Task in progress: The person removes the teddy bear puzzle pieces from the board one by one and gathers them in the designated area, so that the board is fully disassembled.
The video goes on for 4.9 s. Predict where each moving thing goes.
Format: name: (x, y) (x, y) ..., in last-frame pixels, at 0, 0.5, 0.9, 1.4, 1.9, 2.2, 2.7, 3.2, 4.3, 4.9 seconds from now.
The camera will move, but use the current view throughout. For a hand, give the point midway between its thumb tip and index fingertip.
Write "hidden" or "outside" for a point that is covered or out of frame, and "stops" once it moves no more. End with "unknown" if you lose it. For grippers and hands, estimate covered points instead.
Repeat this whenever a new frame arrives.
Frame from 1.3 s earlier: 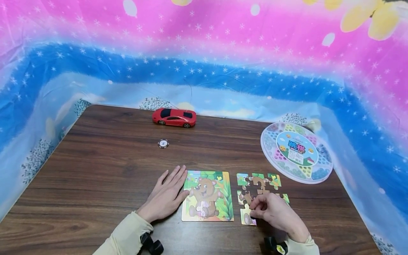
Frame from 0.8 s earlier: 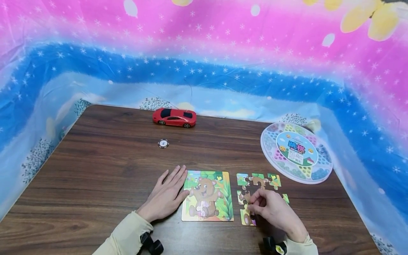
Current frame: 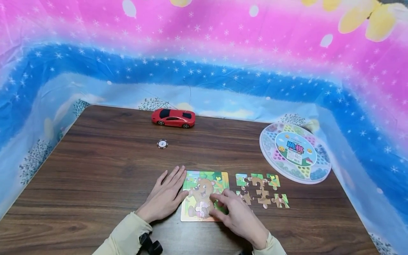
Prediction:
puzzle piece with pink bear belly and foot: (205, 210) (206, 210) (208, 210) (221, 206) (248, 199) (259, 202) (268, 212) stops
right hand: (205, 201) (205, 204) (206, 205) (222, 195) (247, 193) (257, 194) (263, 201) (262, 202) (263, 202) (265, 196)

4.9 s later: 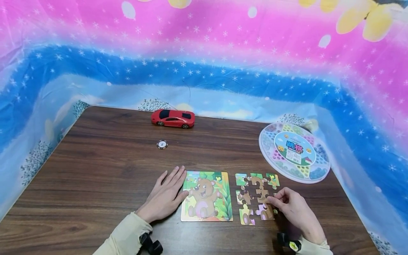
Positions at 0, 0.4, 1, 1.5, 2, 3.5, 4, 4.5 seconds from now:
brown center puzzle piece: (263, 196) (263, 196) (254, 195) stops
right hand: (264, 195) (264, 193) (250, 196) (254, 195) (260, 201) (224, 192) (216, 202) (218, 204)

